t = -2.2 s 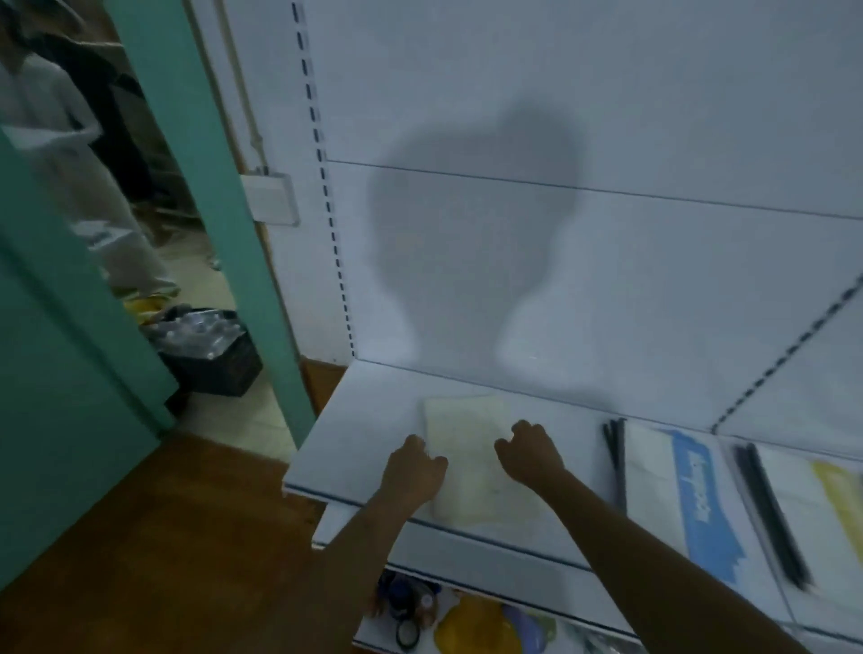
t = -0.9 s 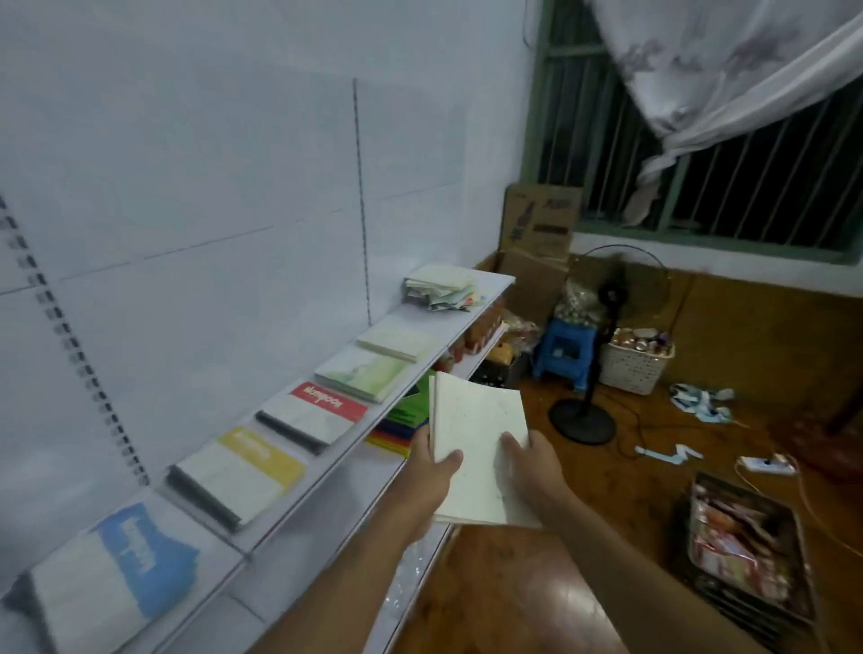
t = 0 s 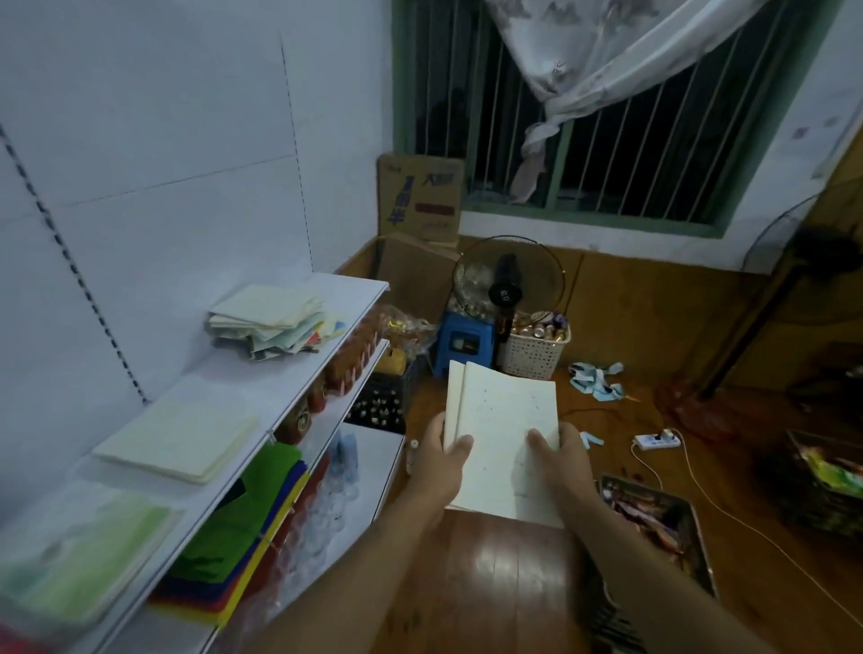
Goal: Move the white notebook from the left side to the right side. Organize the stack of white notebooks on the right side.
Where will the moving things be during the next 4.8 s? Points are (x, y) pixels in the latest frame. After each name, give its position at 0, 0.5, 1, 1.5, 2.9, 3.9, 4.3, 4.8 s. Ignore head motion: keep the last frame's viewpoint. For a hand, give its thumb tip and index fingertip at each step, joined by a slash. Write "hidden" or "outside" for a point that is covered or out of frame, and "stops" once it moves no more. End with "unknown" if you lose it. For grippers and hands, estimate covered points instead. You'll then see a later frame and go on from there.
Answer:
cream notebooks: (503, 442) (418, 348) (230, 389) (185, 418) (209, 386) hidden hidden hidden
cream notebooks: (266, 306) (266, 306) (266, 306) (266, 306) (275, 294) (194, 418) (186, 421) (186, 421)
left hand: (467, 432)/(450, 410) (388, 348)/(381, 341) (202, 417)/(191, 416) (166, 452)/(136, 455) (274, 292)/(260, 295) (178, 431)/(122, 448) (218, 345)/(204, 353) (271, 300)/(249, 313)
right hand: (535, 425)/(548, 419) (432, 336)/(434, 333) (243, 380)/(247, 377) (198, 409)/(207, 397) (280, 284)/(292, 285) (195, 403)/(200, 390) (218, 305)/(218, 303) (285, 294)/(296, 296)

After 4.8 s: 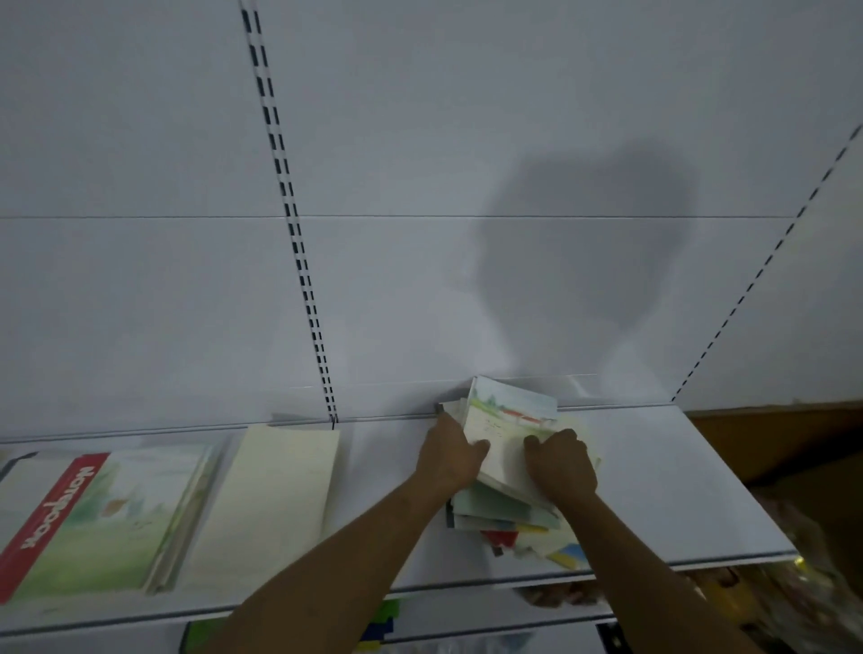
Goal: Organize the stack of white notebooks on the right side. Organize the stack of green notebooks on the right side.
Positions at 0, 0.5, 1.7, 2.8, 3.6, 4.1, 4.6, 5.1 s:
notebook with red-roofed house cover: (511, 434) (379, 422) (112, 503) (109, 516) stops
cream notebooks: hidden (526, 427) (526, 427) (526, 427) (526, 427) (506, 435) (513, 453) (388, 455)
left hand: (485, 439)/(454, 427) (336, 444)/(336, 436) (37, 538)/(29, 512) (409, 608)/(411, 595) (523, 486)/(509, 495) (514, 459)/(512, 460) (522, 458)/(511, 460) (343, 465)/(355, 469)
right hand: (533, 435)/(556, 445) (398, 406)/(433, 400) (129, 484)/(164, 463) outside (604, 503)/(606, 507) (529, 415)/(543, 404) (546, 419)/(561, 418) (408, 411)/(421, 410)

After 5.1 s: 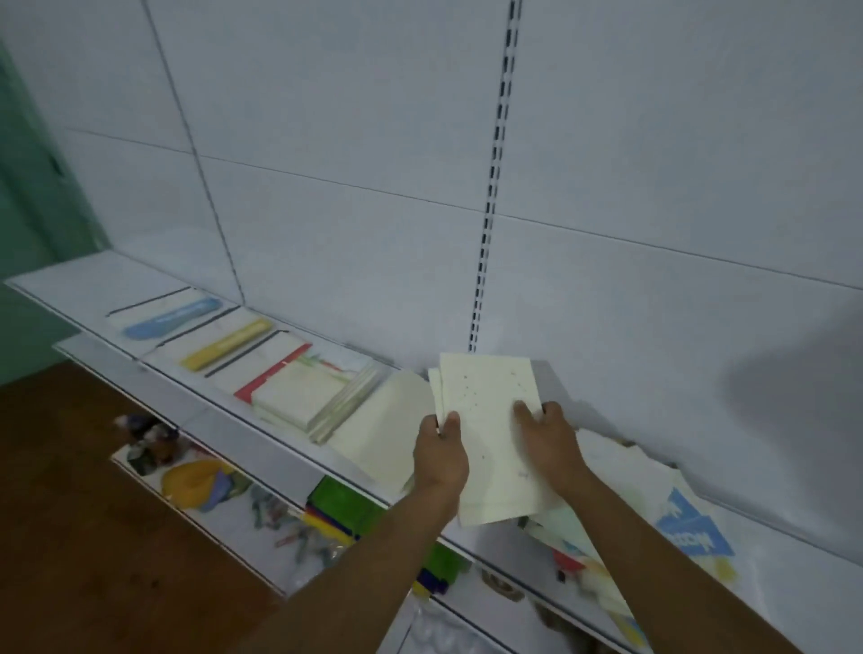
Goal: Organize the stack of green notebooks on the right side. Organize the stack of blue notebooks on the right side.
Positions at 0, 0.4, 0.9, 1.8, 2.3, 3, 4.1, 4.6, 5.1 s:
cream notebooks: (491, 434) (345, 429) (376, 412) (387, 411) stops
white and green notebook with tree cover: (620, 485) (620, 485) (620, 485) (620, 485) (597, 497) (473, 391) outside (193, 318) (329, 375)
left hand: (450, 409)/(457, 419) (291, 416)/(287, 418) (329, 393)/(326, 374) (429, 394)/(429, 380) (553, 481)/(552, 475) (431, 389)/(423, 378) outside (126, 308)/(116, 304) (249, 354)/(263, 343)
right hand: (519, 399)/(534, 409) (353, 392)/(375, 399) (392, 392)/(411, 395) (461, 412)/(480, 418) (625, 510)/(663, 520) (488, 385)/(505, 394) outside/(7, 339) (173, 302)/(195, 305) (291, 357)/(311, 372)

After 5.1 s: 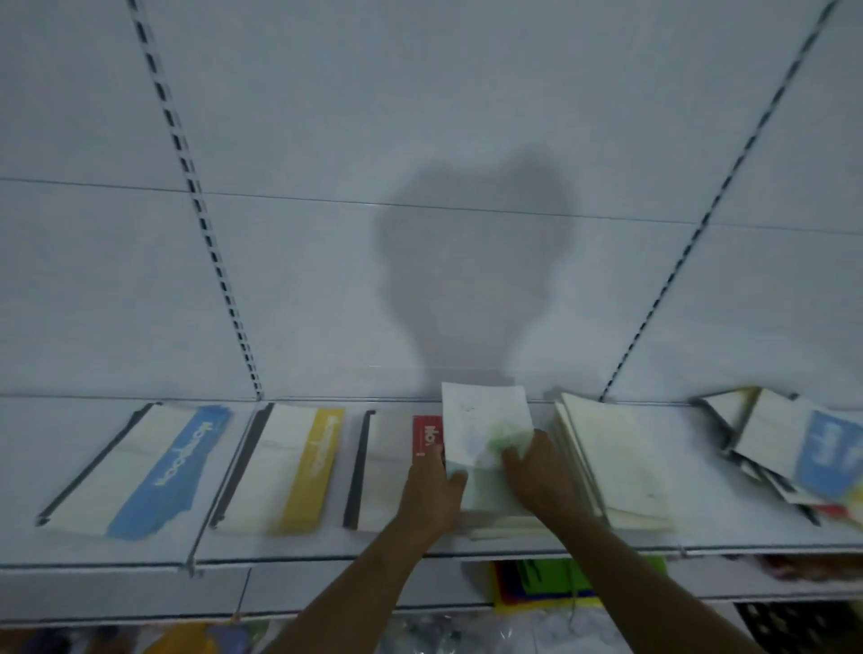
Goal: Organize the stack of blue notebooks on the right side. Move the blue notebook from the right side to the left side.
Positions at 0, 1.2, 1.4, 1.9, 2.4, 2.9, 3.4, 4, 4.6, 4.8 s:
white and green notebook with tree cover: (488, 442) (492, 459) (493, 458) (505, 452) stops
blue-striped notebooks: (806, 445) (806, 445) (806, 445) (806, 445) (806, 445) (806, 445) (795, 449) (814, 441) outside outside
left hand: (462, 467)/(450, 443) (480, 455)/(474, 440) (472, 451)/(469, 446) (747, 516)/(723, 509) outside outside (804, 461)/(753, 430) (836, 450)/(804, 436) outside outside
right hand: (500, 446)/(512, 451) (519, 452)/(521, 435) (517, 452)/(523, 431) outside outside outside (858, 448)/outside outside outside outside

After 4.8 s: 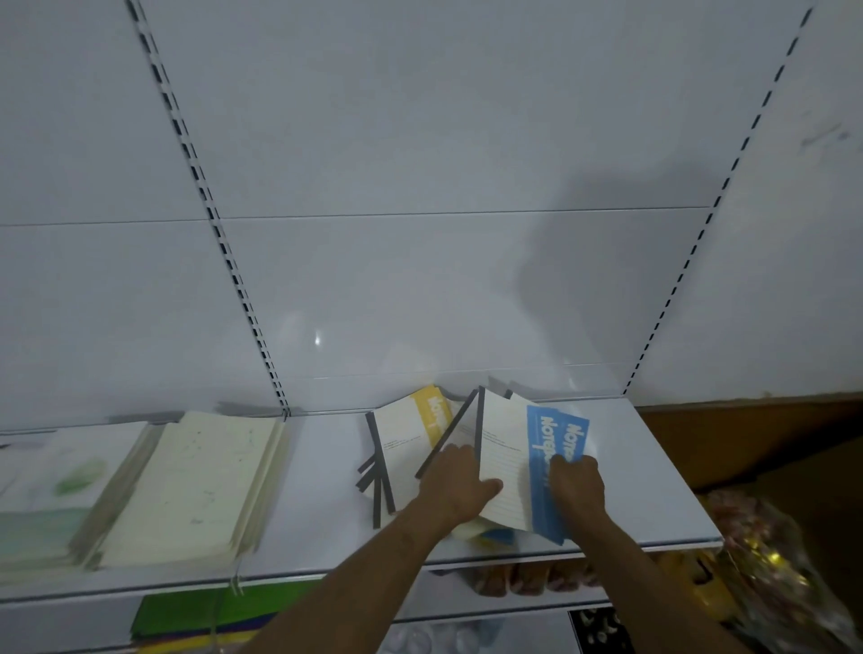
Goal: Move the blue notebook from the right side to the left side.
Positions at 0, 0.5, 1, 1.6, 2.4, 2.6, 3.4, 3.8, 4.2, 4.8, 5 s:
blue-striped notebooks: (526, 461) (557, 460) (511, 435) (459, 406) outside outside hidden outside outside outside outside
left hand: (501, 475)/(482, 457) (529, 468)/(515, 450) (474, 426)/(460, 421) (423, 413)/(407, 390) outside unknown
right hand: (552, 455)/(564, 463) (585, 462)/(586, 480) (536, 438)/(549, 437) (490, 395)/(500, 392) outside outside outside outside outside outside outside

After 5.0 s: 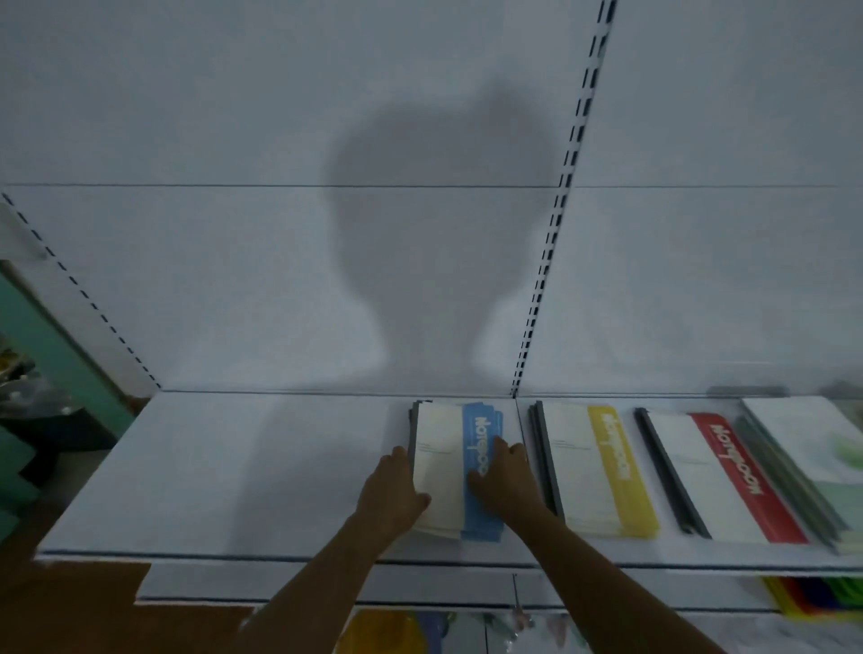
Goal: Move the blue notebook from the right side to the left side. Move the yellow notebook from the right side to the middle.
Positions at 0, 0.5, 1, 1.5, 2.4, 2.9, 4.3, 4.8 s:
left hand: (432, 494)/(405, 464) (416, 485)/(425, 451) (474, 458)/(468, 441) outside outside outside outside outside
right hand: (470, 465)/(495, 438) (464, 466)/(484, 442) (548, 452)/(550, 446) outside unknown

